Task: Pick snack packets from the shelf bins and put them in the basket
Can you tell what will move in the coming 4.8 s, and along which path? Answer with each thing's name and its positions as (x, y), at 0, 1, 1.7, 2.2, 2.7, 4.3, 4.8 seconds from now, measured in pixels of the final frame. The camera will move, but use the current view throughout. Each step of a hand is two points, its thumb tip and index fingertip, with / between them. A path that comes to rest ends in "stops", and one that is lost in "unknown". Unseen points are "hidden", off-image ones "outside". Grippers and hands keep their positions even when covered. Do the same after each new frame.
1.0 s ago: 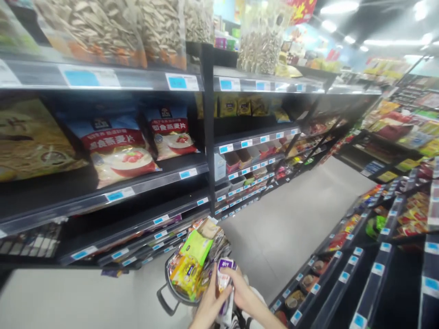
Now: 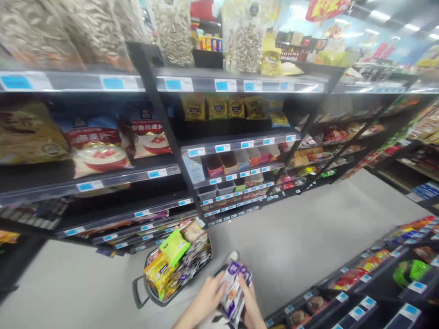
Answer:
stack of purple and white snack packets: (235, 289) (286, 216) (316, 208) (332, 201) (329, 202) (312, 201) (317, 203)
right hand: (239, 275)/(236, 270) (287, 205)/(280, 206) (314, 196)/(306, 198) (333, 189)/(320, 190) (334, 189)/(320, 193) (315, 191)/(310, 190) (320, 195)/(315, 195)

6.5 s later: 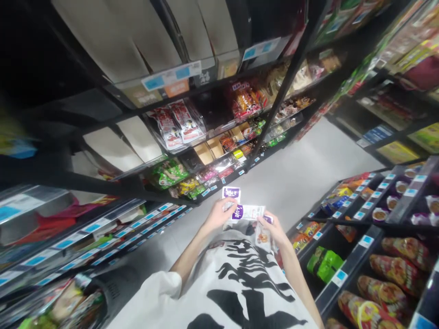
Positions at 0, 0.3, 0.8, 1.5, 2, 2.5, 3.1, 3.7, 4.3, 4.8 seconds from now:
stack of purple and white snack packets: (255, 219) (269, 204) (289, 207) (281, 203) (276, 202) (280, 199) (289, 201) (290, 192) (264, 165) (241, 158)
left hand: (234, 205)/(236, 204) (262, 196)/(250, 181) (273, 186)/(246, 176) (280, 198)/(273, 191) unknown
right hand: (257, 217)/(256, 215) (271, 196)/(266, 197) (293, 195)/(279, 201) (283, 196)/(278, 187) (287, 189)/(279, 187) (282, 190)/(279, 189) (286, 193)/(278, 194) (290, 193)/(277, 193) (269, 173)/(259, 170) (250, 167)/(247, 167)

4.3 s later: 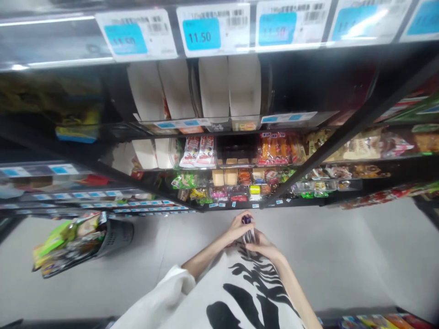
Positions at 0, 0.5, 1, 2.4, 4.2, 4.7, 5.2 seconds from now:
stack of purple and white snack packets: (248, 231) (229, 208) (230, 217) hidden hidden hidden hidden
blue and white price tag strip: hidden hidden hidden hidden (223, 216) (225, 220) (226, 225)
left hand: (253, 225)/(252, 221) (231, 219)/(236, 204) (229, 226)/(240, 219) (234, 184)/(236, 180) (243, 284)/(238, 282) unknown
right hand: (245, 246)/(242, 232) (231, 224)/(228, 223) (230, 230)/(226, 223) (270, 239)/(269, 238) (224, 219)/(228, 221) unknown

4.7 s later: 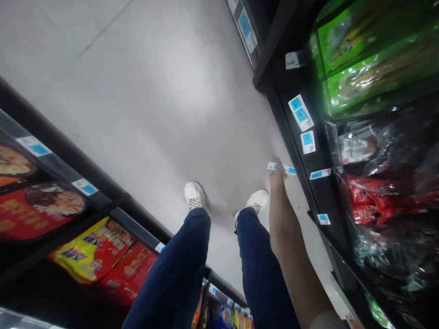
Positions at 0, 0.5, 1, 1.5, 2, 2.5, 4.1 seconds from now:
blue and white price tag strip: (276, 193) (268, 208) hidden hidden hidden hidden hidden

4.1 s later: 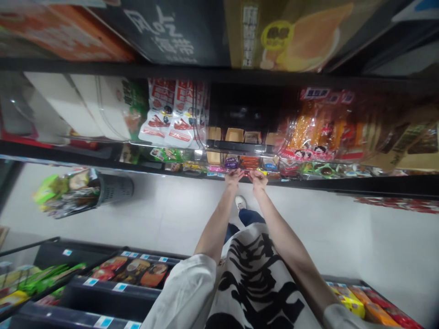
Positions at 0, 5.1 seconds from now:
left hand: (239, 170)/(235, 170) (10, 239)/(17, 238)
right hand: (251, 171)/(255, 171) (19, 214)/(32, 197)

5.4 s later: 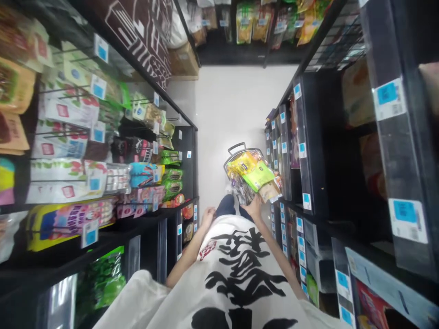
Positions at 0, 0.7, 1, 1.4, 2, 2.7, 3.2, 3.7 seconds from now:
left hand: (215, 211)/(216, 209) (239, 182)/(233, 184) (238, 185)/(232, 185) (237, 185)/(231, 185) (237, 185)/(232, 185) (239, 180)/(244, 187) (241, 178)/(245, 181) unknown
right hand: (243, 206)/(256, 195) (240, 195)/(245, 188) (240, 193)/(243, 185) (241, 192)/(243, 186) (241, 189)/(242, 182) (244, 187)/(244, 182) (242, 188)/(240, 180) (251, 191)/(252, 185)

